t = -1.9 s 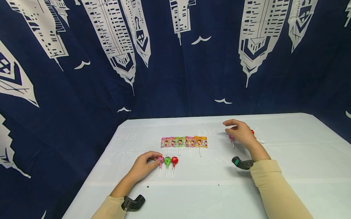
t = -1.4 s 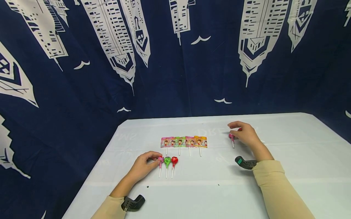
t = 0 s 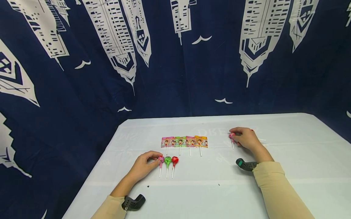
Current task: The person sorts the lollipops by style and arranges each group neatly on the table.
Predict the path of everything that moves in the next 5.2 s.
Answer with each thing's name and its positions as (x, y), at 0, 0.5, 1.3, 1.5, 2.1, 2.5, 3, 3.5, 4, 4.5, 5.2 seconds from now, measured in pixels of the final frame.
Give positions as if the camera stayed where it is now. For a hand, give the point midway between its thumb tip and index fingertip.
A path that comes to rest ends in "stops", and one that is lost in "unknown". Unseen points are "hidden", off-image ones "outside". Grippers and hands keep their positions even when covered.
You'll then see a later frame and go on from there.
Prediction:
pink round lollipop: (232, 137) (231, 137) (231, 138) (231, 138) (224, 136) (221, 135) (215, 136) (198, 147) (184, 160) (182, 163) (182, 163)
right hand: (235, 134) (233, 135) (233, 135) (233, 135) (227, 133) (224, 133) (217, 134) (201, 144) (188, 158) (186, 161) (185, 160)

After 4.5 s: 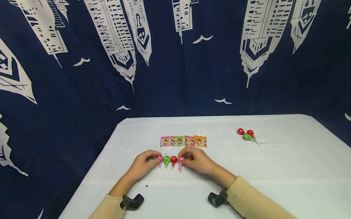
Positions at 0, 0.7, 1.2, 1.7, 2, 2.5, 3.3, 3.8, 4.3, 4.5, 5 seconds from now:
red round lollipop: (252, 134) (252, 134) (252, 134) (252, 134) (252, 134) (252, 134) (251, 133) (251, 132) (256, 128) (256, 127) (252, 123)
right hand: (185, 161) (185, 160) (193, 148) (219, 127) (235, 123) (250, 125) (254, 131) (255, 132) (258, 126) (259, 123) (254, 119)

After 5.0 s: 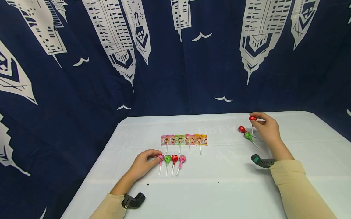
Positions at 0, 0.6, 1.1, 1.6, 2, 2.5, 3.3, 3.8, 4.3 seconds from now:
red round lollipop: (253, 121) (245, 120) (237, 122) (230, 125) (226, 127) (219, 132) (204, 144) (195, 156) (191, 161)
right hand: (255, 116) (247, 116) (239, 119) (232, 123) (227, 125) (219, 130) (206, 141) (198, 153) (193, 159)

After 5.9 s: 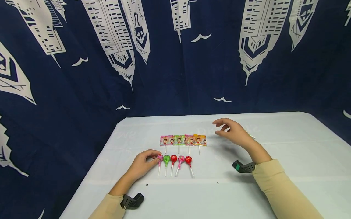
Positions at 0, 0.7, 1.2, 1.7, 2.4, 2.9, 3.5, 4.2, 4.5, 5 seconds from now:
green round lollipop: (248, 138) (248, 138) (244, 139) (242, 139) (234, 139) (224, 144) (209, 151) (198, 161) stops
right hand: (219, 128) (244, 132) (246, 137) (244, 138) (235, 138) (226, 143) (212, 151) (202, 160) stops

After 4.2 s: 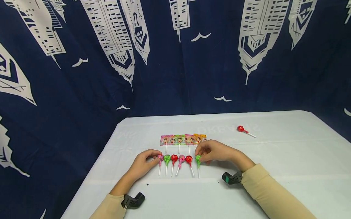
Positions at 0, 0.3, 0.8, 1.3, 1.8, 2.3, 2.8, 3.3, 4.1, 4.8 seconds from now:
right hand: (202, 159) (201, 159) (200, 159) (199, 158) (200, 156) (205, 144) (220, 128) (238, 122) (245, 126) (244, 128)

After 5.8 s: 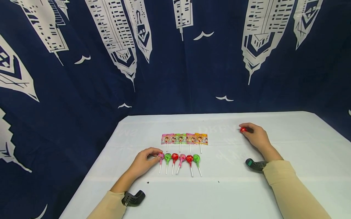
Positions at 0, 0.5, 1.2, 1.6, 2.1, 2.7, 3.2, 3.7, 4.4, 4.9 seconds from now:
red round lollipop: (243, 130) (242, 130) (240, 130) (234, 131) (225, 135) (212, 146) (206, 157) (204, 160) (204, 161) hidden
right hand: (245, 129) (244, 129) (240, 128) (235, 129) (227, 133) (214, 144) (209, 155) (207, 158) (207, 159) unknown

